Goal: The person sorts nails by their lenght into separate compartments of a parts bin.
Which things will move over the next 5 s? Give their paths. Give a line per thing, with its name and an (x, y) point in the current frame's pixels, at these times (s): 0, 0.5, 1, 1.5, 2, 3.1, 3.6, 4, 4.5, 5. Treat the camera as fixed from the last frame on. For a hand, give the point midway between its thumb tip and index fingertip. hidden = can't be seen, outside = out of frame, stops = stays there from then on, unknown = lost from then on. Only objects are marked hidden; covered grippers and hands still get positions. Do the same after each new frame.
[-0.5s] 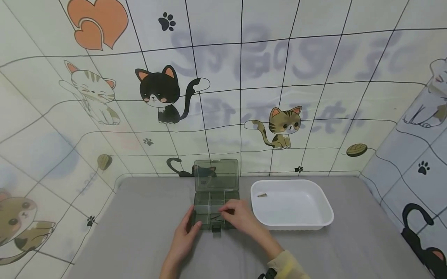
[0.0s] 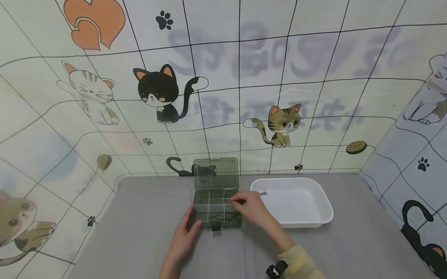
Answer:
small dark nail: (263, 193) (263, 193) (263, 193) (263, 193) (263, 193) (256, 197) (256, 198) (256, 198) (256, 198) (239, 203)
right hand: (234, 203) (255, 191) (262, 185) (267, 192) (266, 197) (263, 200) (263, 201) unknown

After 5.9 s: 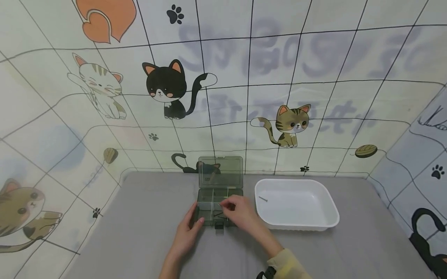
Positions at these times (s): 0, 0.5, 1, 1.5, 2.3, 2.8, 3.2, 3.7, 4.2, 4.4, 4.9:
right hand: (224, 208) (227, 206) (236, 205) (260, 194) (270, 194) (270, 199) (268, 201) (265, 203) (264, 204) (264, 204) (269, 202)

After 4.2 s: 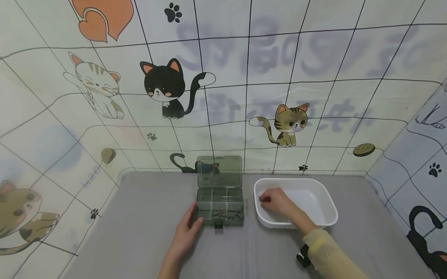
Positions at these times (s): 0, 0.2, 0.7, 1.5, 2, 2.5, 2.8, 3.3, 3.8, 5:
small dark nail: (261, 201) (260, 200) (263, 198) (263, 197) (261, 196) (259, 195) (258, 196) (250, 200) (236, 205) (221, 206)
right hand: (263, 203) (263, 203) (268, 201) (268, 199) (266, 199) (265, 199) (264, 200) (257, 202) (241, 208) (226, 207)

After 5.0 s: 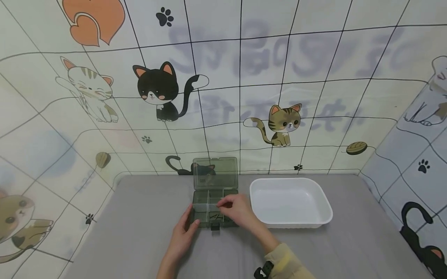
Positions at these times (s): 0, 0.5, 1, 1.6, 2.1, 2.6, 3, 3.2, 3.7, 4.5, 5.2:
left hand: (198, 212) (198, 212) (198, 212) (198, 211) (193, 199) (195, 178) (198, 173) (199, 173) (197, 173) (198, 178) (196, 180)
right hand: (222, 208) (221, 207) (222, 203) (234, 192) (240, 185) (240, 174) (240, 172) (240, 170) (239, 169) (236, 170) (235, 175)

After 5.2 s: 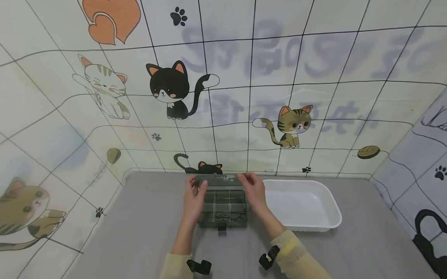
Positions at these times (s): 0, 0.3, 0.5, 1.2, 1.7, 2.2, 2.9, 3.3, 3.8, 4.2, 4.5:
left hand: (204, 178) (204, 182) (207, 185) (209, 198) (211, 205) stops
right hand: (242, 175) (239, 180) (238, 184) (238, 198) (237, 207) (236, 210) (236, 212) (236, 214) (238, 218) (236, 219) (234, 219)

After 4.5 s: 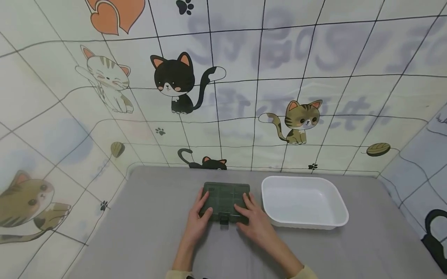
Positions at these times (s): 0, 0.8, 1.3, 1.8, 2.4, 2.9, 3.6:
right hand: (238, 216) (230, 217) (229, 213) stops

